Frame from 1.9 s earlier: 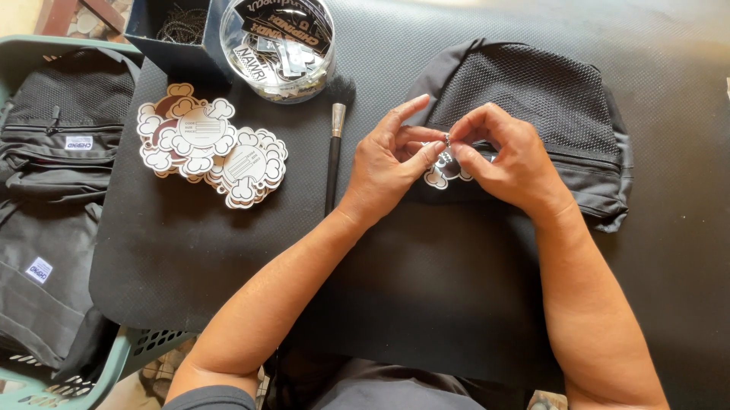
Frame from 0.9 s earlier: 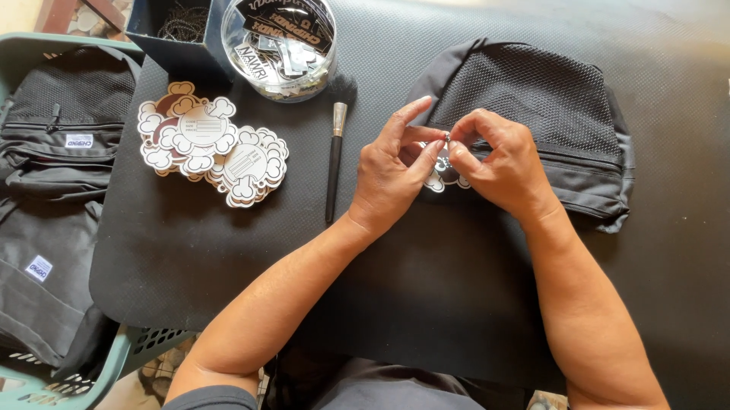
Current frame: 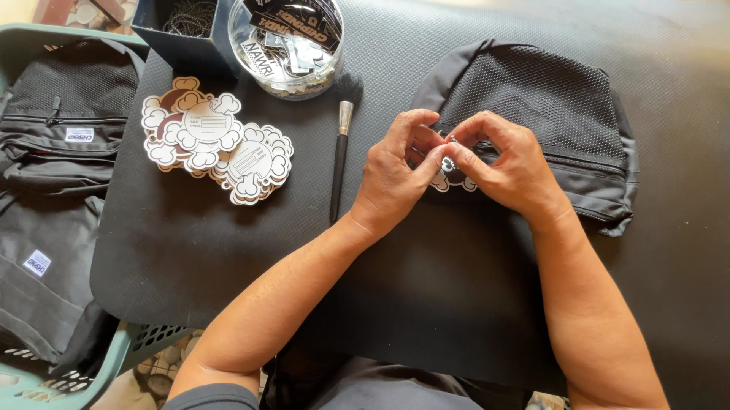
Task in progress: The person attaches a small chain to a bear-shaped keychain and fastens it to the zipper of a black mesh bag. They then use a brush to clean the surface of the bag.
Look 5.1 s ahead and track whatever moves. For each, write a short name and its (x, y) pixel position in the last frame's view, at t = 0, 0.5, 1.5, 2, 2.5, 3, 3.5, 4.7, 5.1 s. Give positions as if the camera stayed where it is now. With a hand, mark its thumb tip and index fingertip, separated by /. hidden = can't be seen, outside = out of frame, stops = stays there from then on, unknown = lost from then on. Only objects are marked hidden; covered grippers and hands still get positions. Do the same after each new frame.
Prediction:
skull-and-bones keychain tag: (452, 170) (454, 171) (442, 164) (440, 168) (449, 166) (448, 165) (460, 127) stops
black makeup brush: (341, 146) (341, 146) (341, 146) (341, 146) (341, 146) (341, 146) (341, 146) (341, 146) (337, 167)
left hand: (446, 148)/(439, 117) (448, 149)/(445, 132) (442, 138)/(436, 130) (442, 135)/(436, 127) (445, 147)/(440, 135) (444, 147)/(438, 136) (445, 143)/(436, 136) (431, 90)/(416, 88) (369, 112)/(345, 79)
right hand: (446, 148)/(450, 138) (459, 141)/(463, 138) (427, 152)/(431, 150) (424, 159)/(436, 160) (454, 170)/(459, 130) (452, 192)/(464, 159) (499, 130)/(496, 142) (468, 117)/(478, 102) (469, 111)/(477, 93)

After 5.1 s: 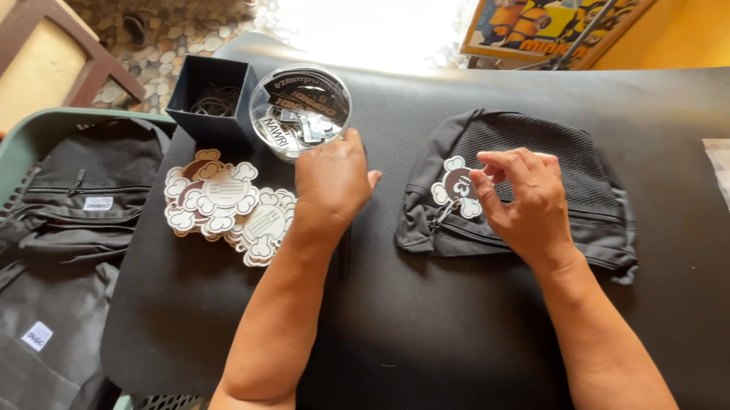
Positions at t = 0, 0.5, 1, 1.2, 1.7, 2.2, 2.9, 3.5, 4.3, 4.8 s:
skull-and-bones keychain tag: (459, 186) (489, 197) stops
black makeup brush: (346, 228) (418, 189) (611, 141) (578, 144) (656, 138) (656, 153) (724, 157) (616, 141) (563, 149) (555, 151)
left hand: (374, 175)/(351, 147) (416, 151)/(398, 129) (458, 150)/(435, 136) (450, 157)/(435, 134) (450, 154)/(434, 141) (449, 154)/(434, 140) (450, 154)/(435, 140) (455, 151)/(437, 133) (452, 162)/(424, 148) (447, 148)/(429, 149)
right hand: (470, 173)/(475, 158) (437, 218)/(424, 187) (600, 134)/(585, 134) (570, 135)/(563, 135) (648, 129)/(635, 134) (658, 137)/(635, 148) (725, 139)/(708, 160) (595, 132)/(585, 139) (553, 143)/(555, 140) (546, 145)/(548, 142)

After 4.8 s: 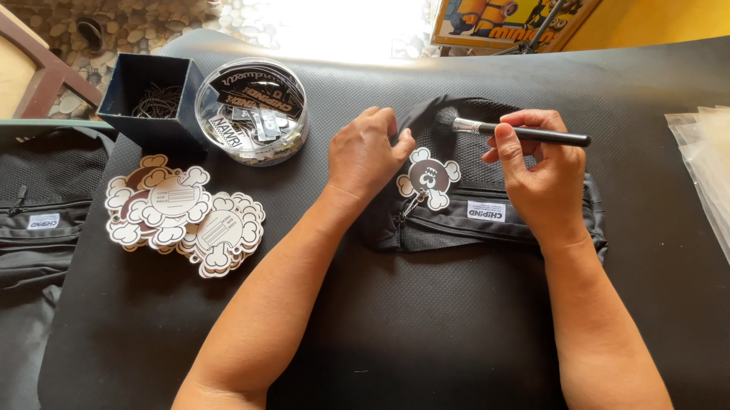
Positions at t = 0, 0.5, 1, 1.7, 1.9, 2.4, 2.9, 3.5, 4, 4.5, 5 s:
skull-and-bones keychain tag: (428, 178) (428, 178) (428, 178) (428, 178) (428, 178) (447, 211) (426, 188) (424, 172) (429, 175) (419, 177) (419, 177)
black makeup brush: (511, 131) (498, 136) (480, 148) (503, 129) (482, 154) (576, 115) (527, 135) (527, 157) (581, 155) (538, 147) (483, 163)
left hand: (409, 136)/(391, 139) (398, 128)/(392, 136) (399, 127)/(393, 137) (401, 126)/(388, 142) (400, 130)/(387, 144) (454, 258)/(471, 176) (434, 231)/(450, 140) (435, 209)/(439, 130) (446, 217)/(444, 133) (410, 141)/(393, 117) (403, 166)/(385, 145)
right hand: (503, 126)/(506, 123) (484, 135)/(486, 127) (463, 148)/(460, 145) (489, 136)/(484, 127) (483, 144)/(475, 139) (580, 99)/(569, 108) (524, 122)/(526, 128) (543, 131)/(536, 136) (586, 122)/(585, 134) (545, 123)/(538, 140) (476, 160)/(477, 159)

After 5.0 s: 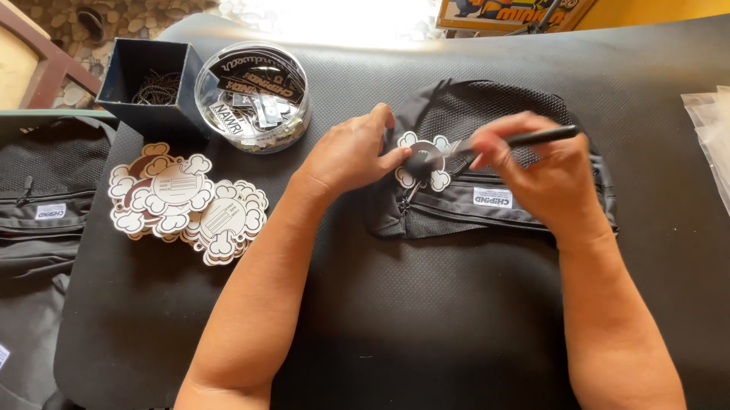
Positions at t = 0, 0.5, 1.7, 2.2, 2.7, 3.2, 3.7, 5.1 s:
black mesh zipper bag: (493, 165) (491, 163) (492, 164) (494, 164) (496, 164) (499, 165) (503, 159) (459, 205)
black makeup brush: (490, 146) (597, 130) (507, 138) (494, 126) (651, 115) (664, 90) (643, 108) hidden
left hand: (408, 151)/(389, 130) (409, 154)/(389, 130) (393, 130)/(387, 132) (416, 151)/(390, 133) (416, 164)/(383, 137) (418, 165)/(385, 129) (420, 165)/(388, 127) (436, 129)/(432, 89)
right hand: (483, 143)/(484, 142) (588, 103)/(588, 130) (502, 132)/(490, 135) (494, 120)/(490, 113) (654, 98)/(633, 116) (657, 89)/(665, 107) (584, 126)/(607, 118) (509, 124)/(500, 136)

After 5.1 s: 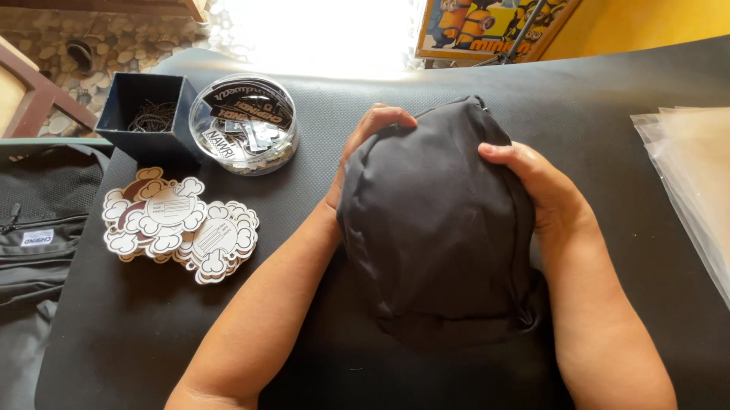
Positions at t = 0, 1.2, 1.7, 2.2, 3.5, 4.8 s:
black makeup brush: hidden (549, 106) (461, 161) (456, 137) (548, 122) (571, 139)
left hand: (415, 148)/(410, 114) (390, 149)/(374, 138) (373, 142)/(368, 142) (367, 138)/(365, 142) (404, 145)/(399, 130) (427, 183)/(417, 164)
right hand: (480, 143)/(473, 154) (562, 101)/(561, 103) (474, 146)/(458, 157) (467, 141)/(458, 142) (569, 97)/(558, 114) (589, 107)/(568, 128)

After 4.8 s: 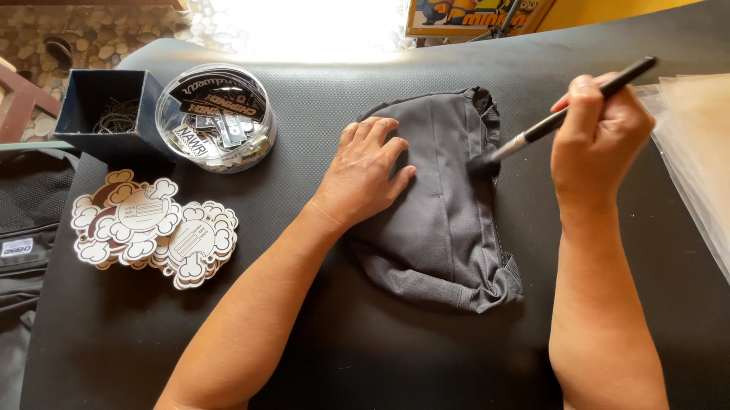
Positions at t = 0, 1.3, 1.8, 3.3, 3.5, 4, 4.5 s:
black mesh zipper bag: (431, 200) (402, 197) stops
black makeup brush: (561, 116) (515, 143) (460, 118) (479, 204) (498, 98) (347, 191) (336, 221)
left hand: (412, 171)/(400, 151) (398, 144)/(396, 137) (345, 107)/(345, 116) (342, 96)/(341, 114) (325, 82)/(328, 103) (316, 75)/(323, 93) (335, 151)/(329, 142)
right hand: (580, 80)/(557, 104) (509, 115)/(509, 147) (464, 124)/(455, 123) (465, 155)/(459, 185) (503, 94)/(490, 98) (344, 237)/(330, 215) (350, 247)/(326, 207)

